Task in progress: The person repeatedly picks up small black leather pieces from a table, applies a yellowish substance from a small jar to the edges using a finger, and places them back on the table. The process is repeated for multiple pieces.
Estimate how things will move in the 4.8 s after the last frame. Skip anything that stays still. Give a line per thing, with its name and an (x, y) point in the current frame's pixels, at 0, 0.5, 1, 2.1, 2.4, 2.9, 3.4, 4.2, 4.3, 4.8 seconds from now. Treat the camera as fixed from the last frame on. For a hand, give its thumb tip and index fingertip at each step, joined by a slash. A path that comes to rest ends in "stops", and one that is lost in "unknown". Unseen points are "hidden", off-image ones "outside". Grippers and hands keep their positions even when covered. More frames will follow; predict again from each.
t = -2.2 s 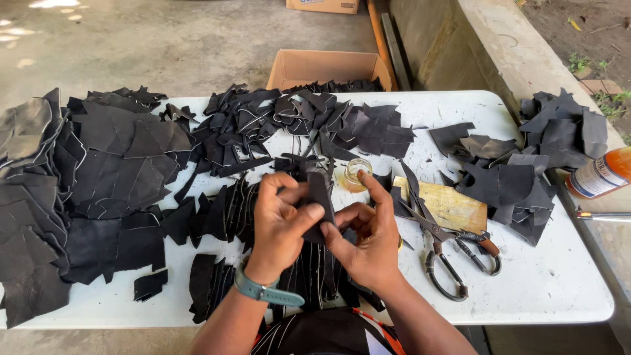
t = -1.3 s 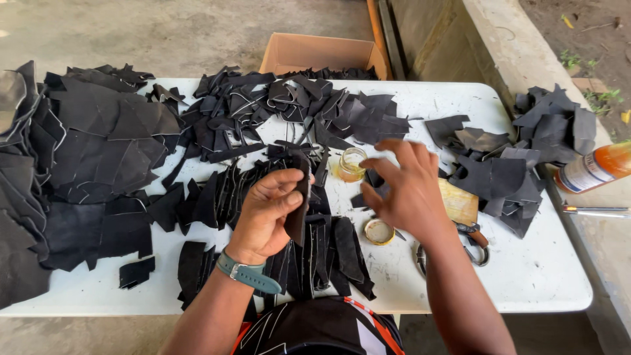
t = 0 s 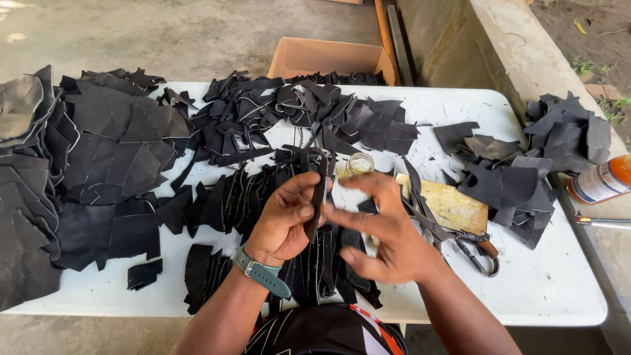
black leather piece: (317, 200) (322, 192) (311, 186) (321, 202) (316, 209) (313, 220) (302, 217) (312, 206) stops
left hand: (308, 209)/(316, 179) (310, 212)/(322, 171) (314, 210)/(312, 167) (314, 224)/(322, 179) (310, 210)/(316, 185) (314, 215)/(318, 182) (300, 208)/(300, 182) (309, 206)/(311, 168) (308, 203)/(310, 165) (308, 211)/(312, 168)
right hand: (343, 250)/(329, 206) (335, 259)/(323, 222) (355, 266)/(342, 242) (350, 269)/(327, 247) (357, 283)/(340, 266) (371, 195)/(362, 167) (366, 185)/(361, 177) (348, 250)/(322, 233) (345, 273)/(321, 262) (339, 282)/(318, 264)

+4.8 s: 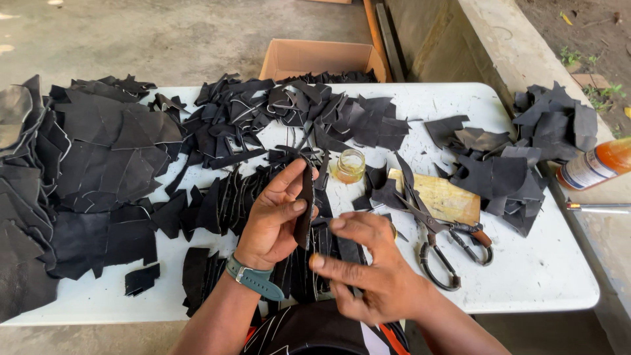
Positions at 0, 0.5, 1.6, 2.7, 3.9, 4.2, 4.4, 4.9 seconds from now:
black leather piece: (305, 204) (318, 216) (343, 247) (348, 252) hidden hidden hidden hidden
long pointed black leather piece: hidden hidden hidden (311, 149) (343, 185) (333, 190) (330, 207) (313, 224)
left hand: (303, 207)/(305, 164) (321, 218)/(322, 178) (333, 252)/(341, 259) (309, 124)/(307, 118) (334, 222)/(336, 174) (331, 197)/(336, 185) (325, 194)/(325, 181) (314, 211)/(317, 181)
right hand: (335, 276)/(312, 259) (365, 200)/(361, 159) (392, 222)/(397, 188) (366, 187)/(351, 169) (357, 157)/(378, 103) (350, 160)/(386, 107) (331, 213)/(370, 150) (365, 232)/(348, 190)

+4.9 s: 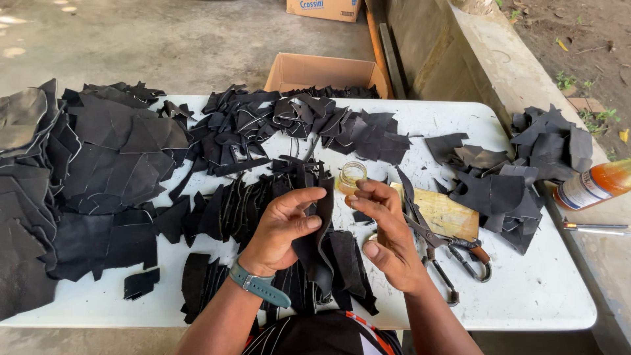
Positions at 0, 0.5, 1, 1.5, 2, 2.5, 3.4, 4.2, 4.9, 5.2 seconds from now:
long pointed black leather piece: (315, 237) (318, 245) (313, 244) (311, 236) (304, 216) (304, 214) (311, 206) stops
left hand: (317, 224)/(321, 194) (319, 230)/(330, 194) (316, 226)/(325, 191) (312, 221)/(321, 187) (302, 216)/(302, 195) (301, 220)/(304, 194) (305, 212)/(307, 183) (315, 214)/(318, 182) (313, 214)/(316, 184) (307, 216)/(308, 197)
right hand: (369, 248)/(352, 204) (363, 238)/(352, 189) (347, 263)/(339, 222) (332, 273)/(328, 235) (363, 191)/(360, 183) (366, 199)/(352, 181) (368, 211)/(356, 189) (355, 261)/(337, 220) (348, 257)/(332, 223) (354, 272)/(342, 232)

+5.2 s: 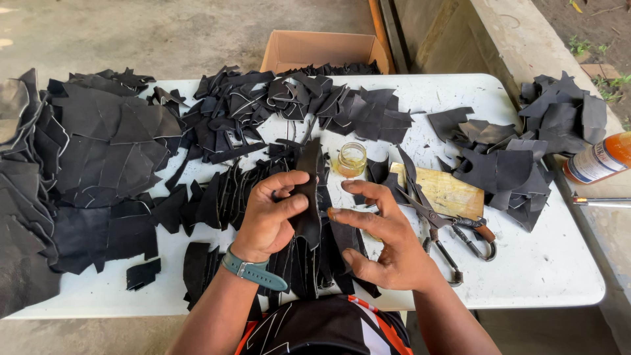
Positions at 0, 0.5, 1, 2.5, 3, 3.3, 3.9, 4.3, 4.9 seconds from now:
long pointed black leather piece: (308, 192) (305, 186) (303, 185) (317, 219) (340, 228) (339, 245) (332, 248) (332, 248) hidden
left hand: (301, 205)/(301, 185) (308, 212)/(307, 170) (307, 210)/(306, 167) (308, 200)/(309, 196) (342, 223)/(339, 220) (331, 248)/(334, 247) (287, 165)/(285, 157) (257, 105)/(244, 87) (303, 137)/(304, 91)
right hand: (349, 260)/(335, 220) (344, 256)/(330, 224) (335, 233)/(322, 200) (401, 229)/(410, 200) (401, 230)/(409, 201) (390, 233)/(402, 197) (388, 201)/(391, 176) (365, 162)/(362, 138) (362, 146)/(363, 116)

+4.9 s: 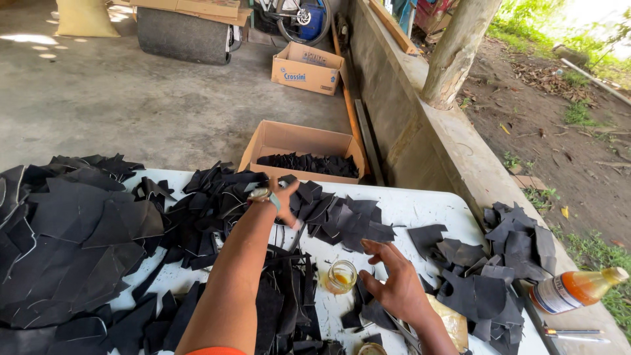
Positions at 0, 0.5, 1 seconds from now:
left hand: (291, 231)/(298, 183) (271, 230)/(279, 198) (290, 221)/(294, 222)
right hand: (362, 273)/(365, 240) (358, 302)/(354, 269) (351, 321)/(343, 291)

